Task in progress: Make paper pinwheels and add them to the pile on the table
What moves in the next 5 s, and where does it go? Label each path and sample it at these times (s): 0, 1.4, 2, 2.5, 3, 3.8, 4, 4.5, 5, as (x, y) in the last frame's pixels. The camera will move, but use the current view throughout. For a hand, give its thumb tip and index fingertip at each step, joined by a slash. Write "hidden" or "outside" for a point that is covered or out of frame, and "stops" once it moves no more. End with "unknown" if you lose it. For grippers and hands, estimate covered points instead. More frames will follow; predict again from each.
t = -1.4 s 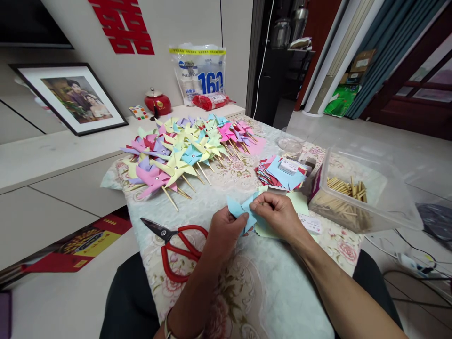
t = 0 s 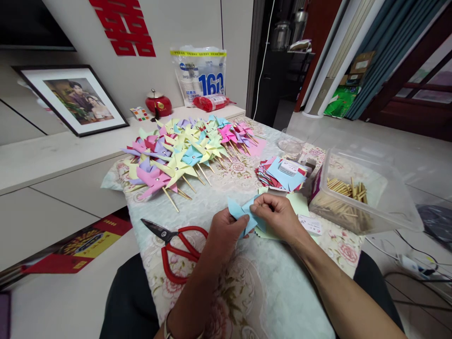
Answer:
light blue paper pinwheel: (244, 213) (236, 207) (232, 205) (233, 204) (232, 205) (223, 201) (224, 200) (223, 200) (227, 203)
small metal pin: hidden hidden hidden hidden hidden (236, 235) (236, 235) (232, 231) (234, 222)
left hand: (253, 216)/(250, 219) (240, 207)/(237, 209) (238, 206)/(234, 206) (239, 206)/(235, 206) (239, 207)/(237, 208) (228, 201)/(225, 204) (227, 202)/(226, 204) (227, 200)/(225, 203) (232, 203)/(230, 206)
right hand: (251, 207)/(255, 214) (262, 205)/(257, 196) (259, 198)/(255, 210) (259, 207)/(249, 199) (252, 211)/(248, 217) (250, 239)/(235, 243) unknown

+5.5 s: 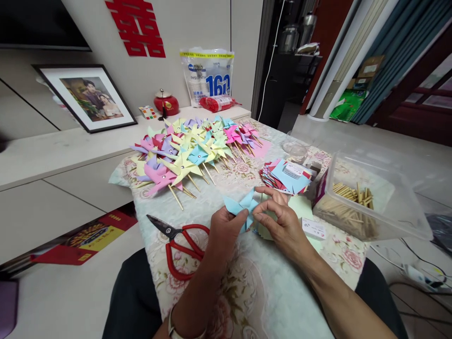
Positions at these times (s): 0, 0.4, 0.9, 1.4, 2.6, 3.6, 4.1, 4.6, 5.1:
light blue paper pinwheel: (242, 207) (246, 209) (246, 210) (246, 210) (251, 211) (253, 211) stops
left hand: (252, 209)/(249, 212) (258, 212)/(254, 215) (256, 213)/(254, 214) (256, 214)/(252, 218) (256, 215)/(255, 215) (260, 214)/(256, 209) (260, 215)/(256, 210) (262, 217)/(255, 215) (263, 215)/(259, 209)
right hand: (255, 211)/(254, 219) (255, 211)/(254, 217) (256, 210)/(256, 216) (256, 210)/(256, 218) (256, 211)/(264, 181) (256, 211)/(258, 186) (258, 212)/(257, 191) (259, 211)/(258, 193) (258, 211)/(258, 195)

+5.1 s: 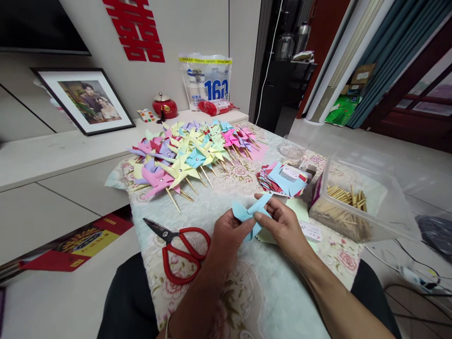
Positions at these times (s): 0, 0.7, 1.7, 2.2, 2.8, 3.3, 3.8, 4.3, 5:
light blue paper pinwheel: (251, 213) (251, 213) (243, 213) (236, 209) (238, 210) (235, 207) (235, 209) (235, 207) (256, 241)
wooden stick: hidden hidden hidden hidden hidden (341, 159) (244, 189) (209, 204) (235, 222)
left hand: (260, 218)/(255, 212) (260, 217)/(256, 210) (249, 213)/(247, 214) (240, 208)/(237, 208) (243, 209)/(240, 208) (240, 207)/(237, 207) (238, 213)/(238, 208) (241, 208)/(238, 201) (211, 196)/(236, 200)
right hand: (254, 213)/(254, 198) (254, 216)/(255, 197) (343, 197)/(343, 198) (335, 197)/(336, 204) unknown

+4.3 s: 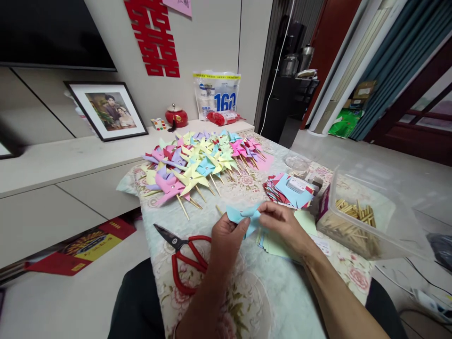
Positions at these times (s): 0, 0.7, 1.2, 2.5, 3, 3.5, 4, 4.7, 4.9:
light blue paper pinwheel: (246, 217) (268, 252) (254, 278) (272, 229) stops
wooden stick: (221, 213) (248, 232) (246, 217) (256, 217) (259, 219) (259, 219) (260, 220) stops
left hand: (252, 218)/(248, 210) (224, 205)/(248, 210) (227, 211)/(229, 208) (257, 221)/(258, 216) (260, 224)/(262, 220) (258, 225)/(261, 220) (256, 227)/(263, 220) (254, 232)/(263, 224) (253, 234)/(263, 225)
right hand: (258, 215)/(255, 215) (271, 254)/(272, 248) (257, 274)/(253, 275) (267, 222)/(260, 226) (269, 221)/(263, 226) (268, 221)/(263, 226) (268, 221)/(263, 225) (271, 224)/(263, 223) (272, 223)/(264, 224)

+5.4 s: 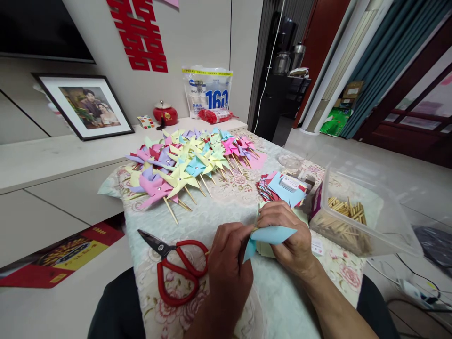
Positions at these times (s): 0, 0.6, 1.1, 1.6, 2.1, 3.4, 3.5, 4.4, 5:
light blue paper pinwheel: (266, 235) (254, 228) (252, 223) (249, 225) (255, 227) (238, 216) (234, 212) (234, 209) (236, 218)
wooden stick: (255, 226) (252, 238) (249, 248) (246, 249) hidden (244, 252) (244, 247) (253, 217) (257, 217)
small metal pin: hidden hidden (254, 222) hidden hidden hidden hidden (235, 208) hidden
left hand: (244, 240)/(258, 229) (263, 227)/(253, 239) (259, 221)/(253, 234) (255, 224)/(250, 237) (258, 228)/(254, 239) (243, 215)/(240, 216) (239, 213)/(235, 210) (227, 208)/(222, 204) (241, 218)/(232, 217)
right hand: (265, 227)/(257, 230) (259, 226)/(258, 225) (266, 215)/(257, 208) (266, 217)/(253, 214) (256, 222)/(261, 223) (266, 214)/(265, 208) (262, 216)/(262, 213) (262, 223)/(261, 230) (274, 218)/(264, 214)

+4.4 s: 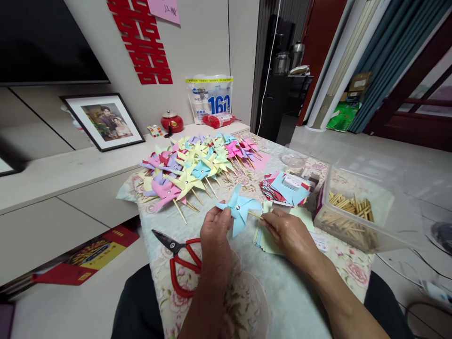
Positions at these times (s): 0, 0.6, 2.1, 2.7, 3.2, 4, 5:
light blue paper pinwheel: (237, 208) (240, 217) (253, 224) (255, 224) (242, 216) stops
wooden stick: (256, 216) (259, 215) (254, 208) (257, 211) (267, 202) (269, 202) (259, 208)
left hand: (229, 207)/(226, 204) (244, 216)/(236, 216) (259, 226)/(255, 230) (259, 228)/(256, 230) (246, 215)/(241, 212) (249, 217)/(245, 212) (244, 215)/(239, 214)
right hand: (265, 221)/(264, 228) (276, 216)/(266, 212) (260, 216)/(269, 227) (259, 218)/(272, 229) (265, 213)/(262, 218) (259, 224)/(252, 215) (283, 206)/(275, 196)

